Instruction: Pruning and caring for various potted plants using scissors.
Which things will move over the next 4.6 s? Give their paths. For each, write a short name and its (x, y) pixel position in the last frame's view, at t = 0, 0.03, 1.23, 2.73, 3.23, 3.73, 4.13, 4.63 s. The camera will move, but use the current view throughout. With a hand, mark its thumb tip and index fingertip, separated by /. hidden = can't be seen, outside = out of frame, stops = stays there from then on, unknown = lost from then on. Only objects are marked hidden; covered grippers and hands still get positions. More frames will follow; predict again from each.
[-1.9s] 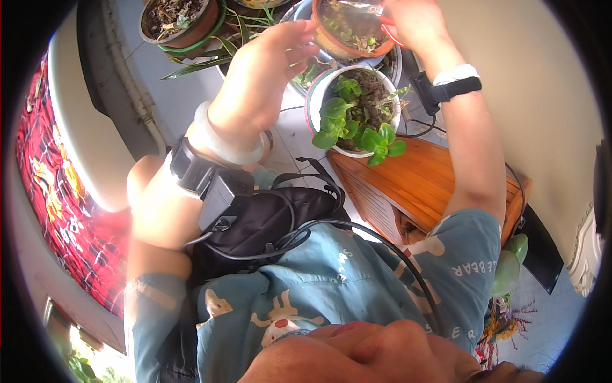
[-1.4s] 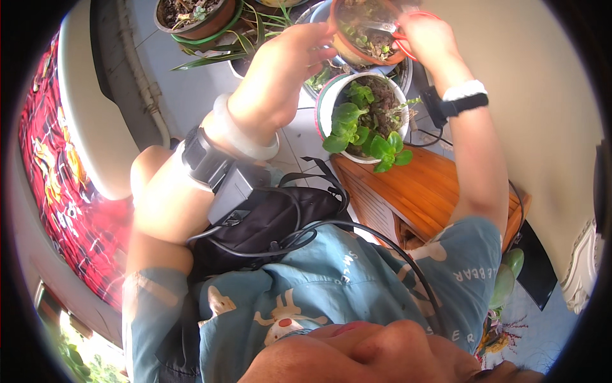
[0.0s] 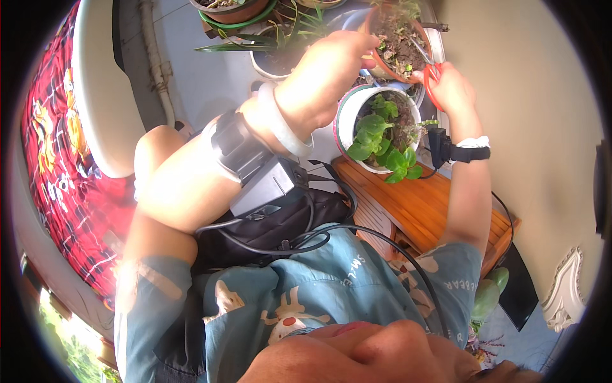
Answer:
left hand: (367, 40)/(376, 46) (368, 40)/(376, 46) (371, 37)/(380, 45) (373, 39)/(381, 46) (375, 39)/(383, 47) (378, 41)/(387, 48) (378, 45)/(388, 51) (385, 45)/(393, 52)
right hand: (415, 73)/(436, 78) (415, 74)/(438, 77) (417, 69)/(436, 70) (434, 75)/(448, 64) (436, 67)/(449, 58) (434, 62)/(445, 53) (433, 63)/(446, 58) (436, 71)/(448, 62)

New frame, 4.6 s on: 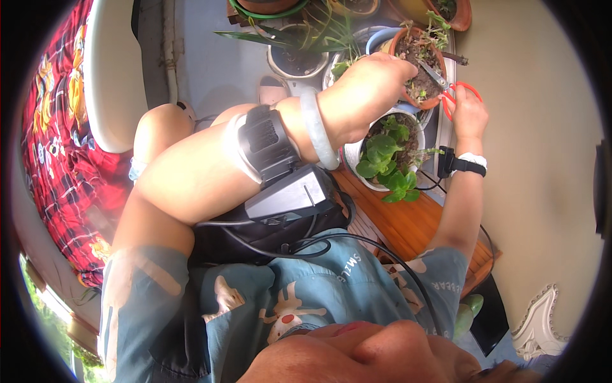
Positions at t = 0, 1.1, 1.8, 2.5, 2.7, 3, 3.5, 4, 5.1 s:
red-handled scissors: (446, 86) (455, 67) (449, 69) (433, 61) (436, 73) (447, 87) (450, 83) (451, 77) (502, 208)
left hand: (416, 69)/(418, 76) (424, 67)/(423, 76) (424, 74)/(424, 80) (427, 73)/(424, 81) (429, 69)/(430, 78) (423, 71)/(424, 78) (418, 74)/(421, 85) (423, 78)/(427, 89) (348, 64)/(348, 46)
right hand: (445, 97)/(458, 90) (449, 78)/(466, 72) (440, 81)/(463, 77) (426, 66)/(448, 71) (427, 76)/(447, 79) (433, 95)/(451, 100) (437, 95)/(454, 97) (437, 84)/(455, 85) (495, 192)/(490, 189)

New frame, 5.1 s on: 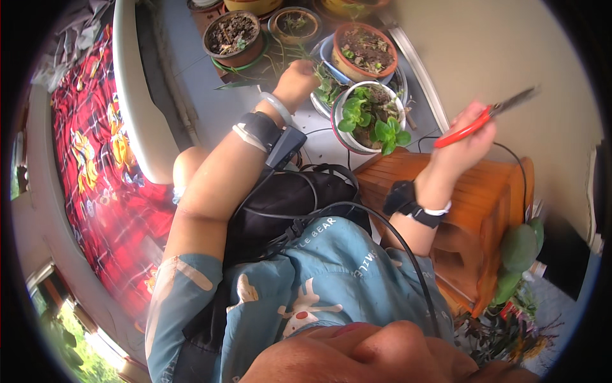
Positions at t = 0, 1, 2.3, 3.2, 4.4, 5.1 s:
red-handled scissors: (488, 114) (391, 150) (405, 153) (406, 149) (421, 143) (409, 149)
left hand: (317, 79)/(313, 67) (320, 112)/(326, 107) (329, 106)/(326, 109) (343, 72)/(330, 106) (355, 72)/(366, 101) (333, 58)/(339, 75)
right hand: (470, 103)/(469, 107) (380, 146)/(379, 145) (365, 158)/(378, 152) (365, 159)/(377, 153) (371, 152)/(381, 146) (398, 147)/(398, 147)

